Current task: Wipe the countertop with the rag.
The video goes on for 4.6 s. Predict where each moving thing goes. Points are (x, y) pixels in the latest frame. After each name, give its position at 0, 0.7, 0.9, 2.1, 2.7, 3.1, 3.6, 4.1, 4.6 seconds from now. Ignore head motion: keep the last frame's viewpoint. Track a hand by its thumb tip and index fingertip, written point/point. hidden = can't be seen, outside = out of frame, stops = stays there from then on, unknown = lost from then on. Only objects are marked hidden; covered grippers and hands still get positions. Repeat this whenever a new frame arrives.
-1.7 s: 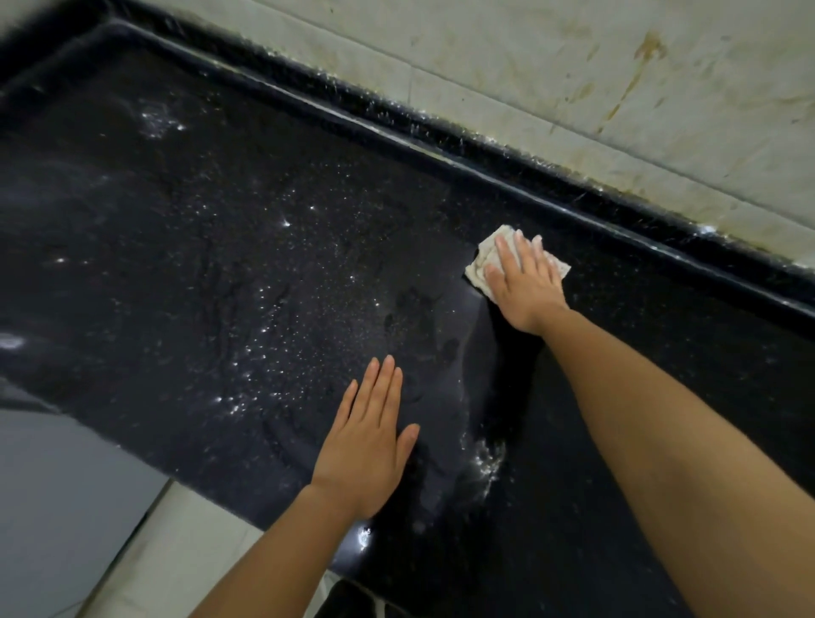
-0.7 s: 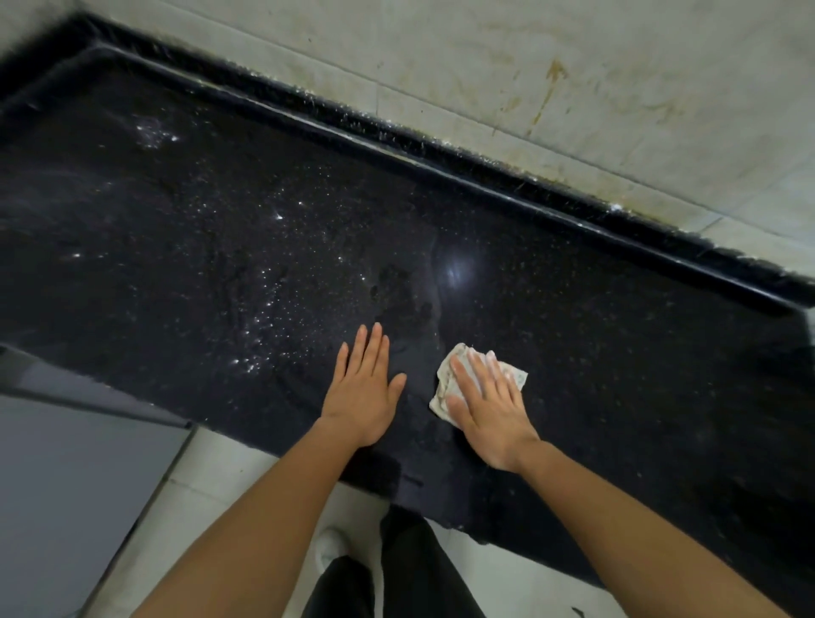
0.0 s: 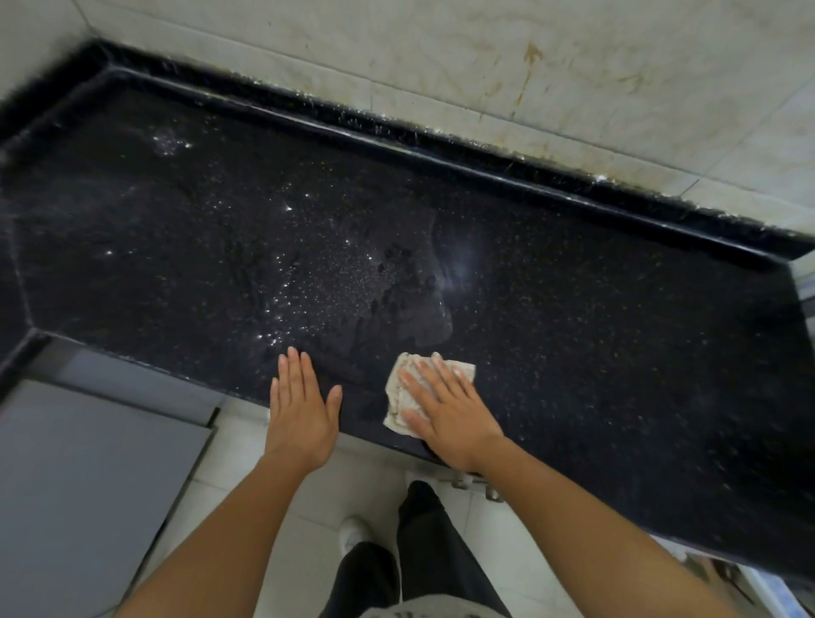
off-white rag: (425, 394) (452, 373) (445, 328) (411, 198) (450, 224) (436, 188) (344, 168) (421, 176) (332, 153)
left hand: (334, 385)/(298, 352) (337, 383)/(296, 352) (335, 381)/(298, 352) (317, 235)/(269, 217) stops
right hand: (409, 410)/(403, 364) (430, 382)/(437, 343) (423, 335)/(430, 302) (390, 204)/(399, 183) (433, 232)/(437, 207) (416, 185)/(434, 170) (325, 173)/(330, 152) (402, 173)/(420, 159) (311, 151)/(329, 136)

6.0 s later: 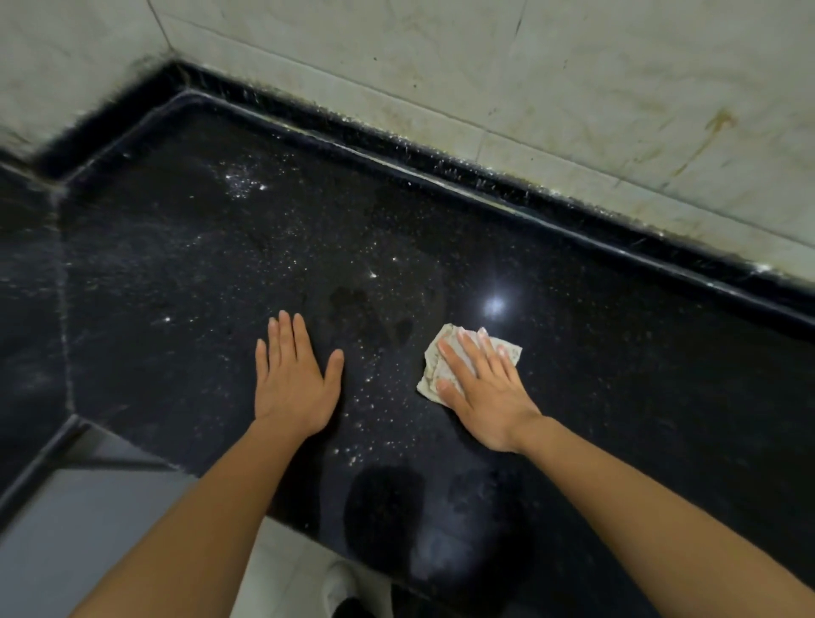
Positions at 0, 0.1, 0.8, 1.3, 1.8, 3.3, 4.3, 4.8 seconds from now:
off-white rag: (463, 364) (458, 390) (436, 276) (416, 255) (406, 314) (490, 404) (422, 496) (453, 544)
left hand: (336, 348)/(292, 312) (329, 350)/(283, 315) (325, 350)/(277, 317) (326, 349)/(278, 315) (326, 351)/(279, 316) (279, 417)/(251, 374) (249, 443)/(215, 403) (252, 444)/(215, 404)
right hand: (442, 380)/(444, 337) (436, 411)/(435, 362) (412, 286)/(418, 255) (393, 265)/(401, 238) (391, 331)/(382, 293) (466, 416)/(473, 374) (397, 526)/(396, 454) (422, 562)/(445, 493)

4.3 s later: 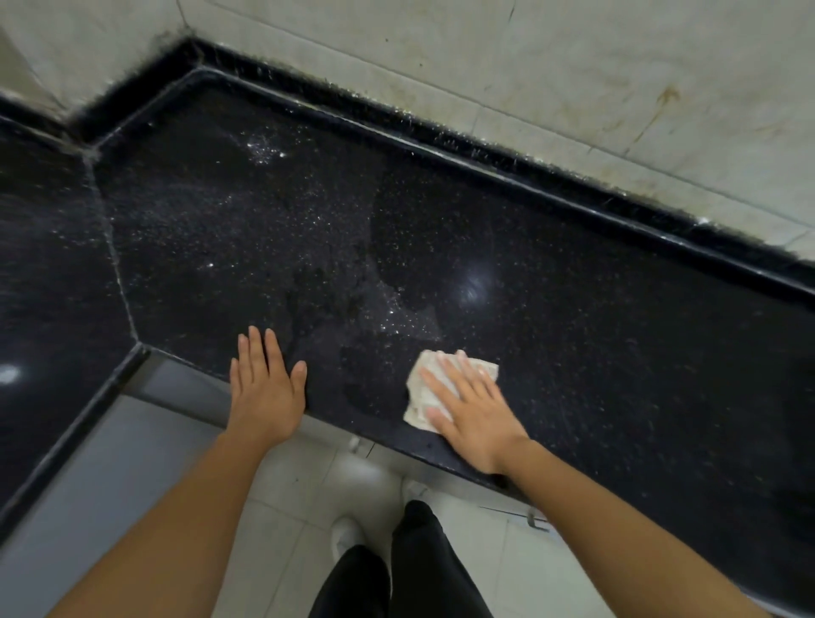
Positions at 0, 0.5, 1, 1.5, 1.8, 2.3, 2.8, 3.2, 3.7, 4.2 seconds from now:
off-white rag: (447, 390) (474, 422) (372, 377) (480, 302) (381, 306) (373, 344) (359, 241) (345, 246) (291, 323) (306, 366)
left hand: (298, 361)/(264, 331) (300, 361)/(264, 332) (298, 361)/(263, 330) (301, 360)/(264, 329) (300, 355)/(262, 327) (299, 357)/(258, 326) (294, 349)/(258, 327) (296, 349)/(261, 327) (216, 337)/(196, 311) (217, 340)/(193, 302)
right hand: (431, 409)/(422, 364) (452, 433)/(465, 389) (354, 394)/(347, 354) (456, 298)/(477, 280) (358, 313)/(371, 283) (359, 360)/(351, 323) (342, 251)/(343, 225) (325, 256)/(332, 229) (264, 338)/(276, 300) (282, 382)/(289, 341)

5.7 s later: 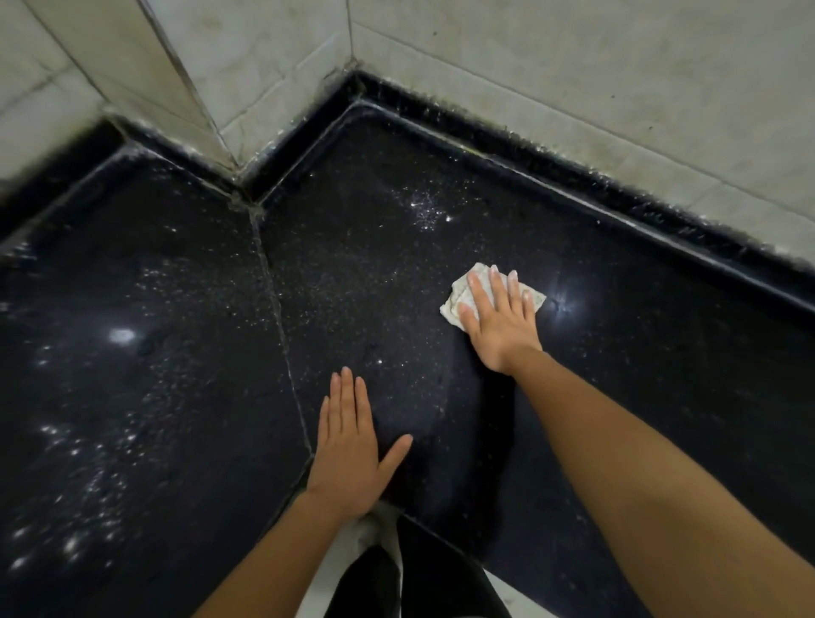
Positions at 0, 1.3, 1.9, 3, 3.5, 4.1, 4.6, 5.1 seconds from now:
off-white rag: (489, 298) (448, 270) (500, 310) (551, 286) (628, 265) (488, 190) (410, 176) (510, 204)
left hand: (409, 430)/(355, 381) (408, 431)/(349, 374) (393, 293)/(350, 258) (389, 269)/(341, 234) (389, 268)/(339, 234) stops
right hand: (464, 307)/(474, 273) (424, 281)/(428, 252) (486, 324)/(477, 289) (531, 293)/(536, 262) (605, 246)/(634, 244) (462, 179)/(490, 167) (394, 184)/(398, 159) (487, 209)/(500, 186)

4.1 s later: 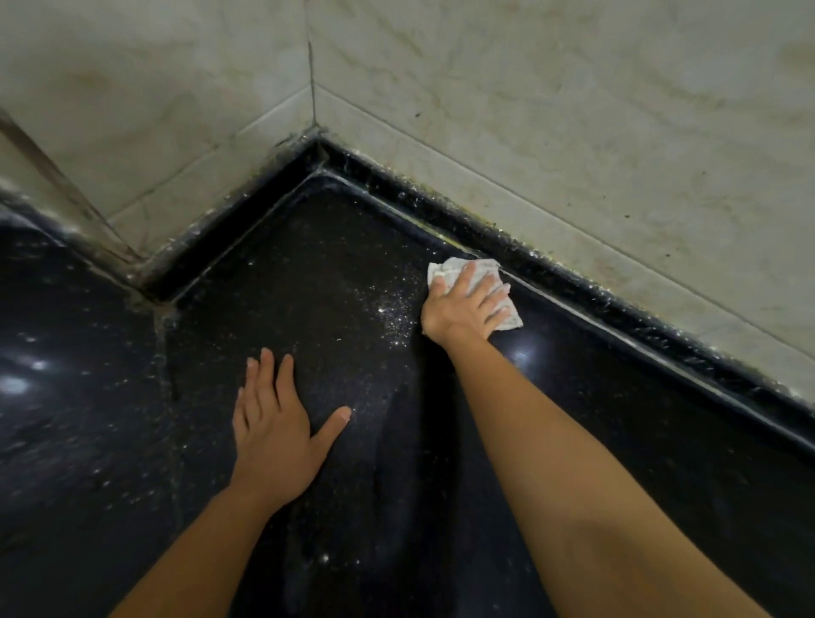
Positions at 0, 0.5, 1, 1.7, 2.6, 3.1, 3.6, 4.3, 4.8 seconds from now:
off-white rag: (472, 293) (379, 272) (499, 314) (328, 280) (468, 283) (356, 218) (325, 226) (396, 327) (384, 472)
left hand: (346, 400)/(278, 347) (346, 399)/(279, 345) (346, 399)/(280, 346) (344, 396)/(274, 344) (345, 396)/(277, 344) (340, 396)/(269, 344) (344, 396)/(275, 346) (264, 470)/(210, 408) (180, 514)/(109, 466)
right hand: (442, 279)/(474, 264) (359, 284)/(365, 250) (472, 320)/(487, 289) (302, 297)/(306, 260) (438, 274)/(470, 259) (327, 222)/(350, 196) (302, 244)/(305, 212) (374, 351)/(374, 309) (373, 509)/(345, 456)

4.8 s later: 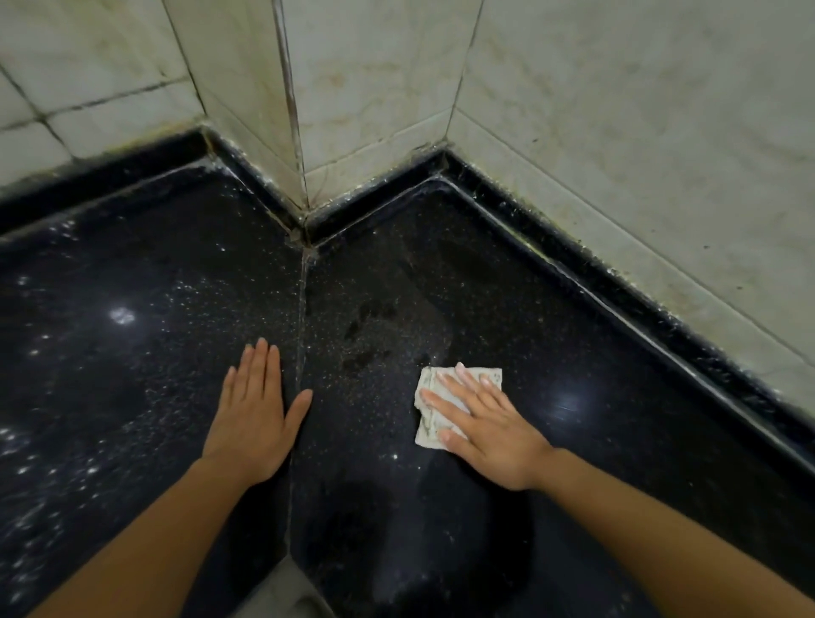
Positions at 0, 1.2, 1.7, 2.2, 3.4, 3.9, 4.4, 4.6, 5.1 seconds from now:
off-white rag: (455, 405) (403, 340) (433, 259) (393, 228) (337, 265) (327, 287) (331, 325) (334, 370) (340, 517)
left hand: (305, 386)/(266, 341) (305, 386)/(268, 340) (306, 383)/(268, 342) (303, 386)/(269, 354) (302, 380)/(266, 342) (289, 380)/(259, 338) (284, 394)/(264, 349) (268, 470)/(247, 418) (256, 511)/(238, 483)
right hand: (441, 429)/(424, 387) (387, 365)/(377, 326) (416, 270)/(418, 244) (370, 235)/(378, 211) (316, 279)/(317, 251) (315, 305)/(299, 275) (316, 345)/(304, 311) (319, 393)/(305, 356) (334, 565)/(308, 514)

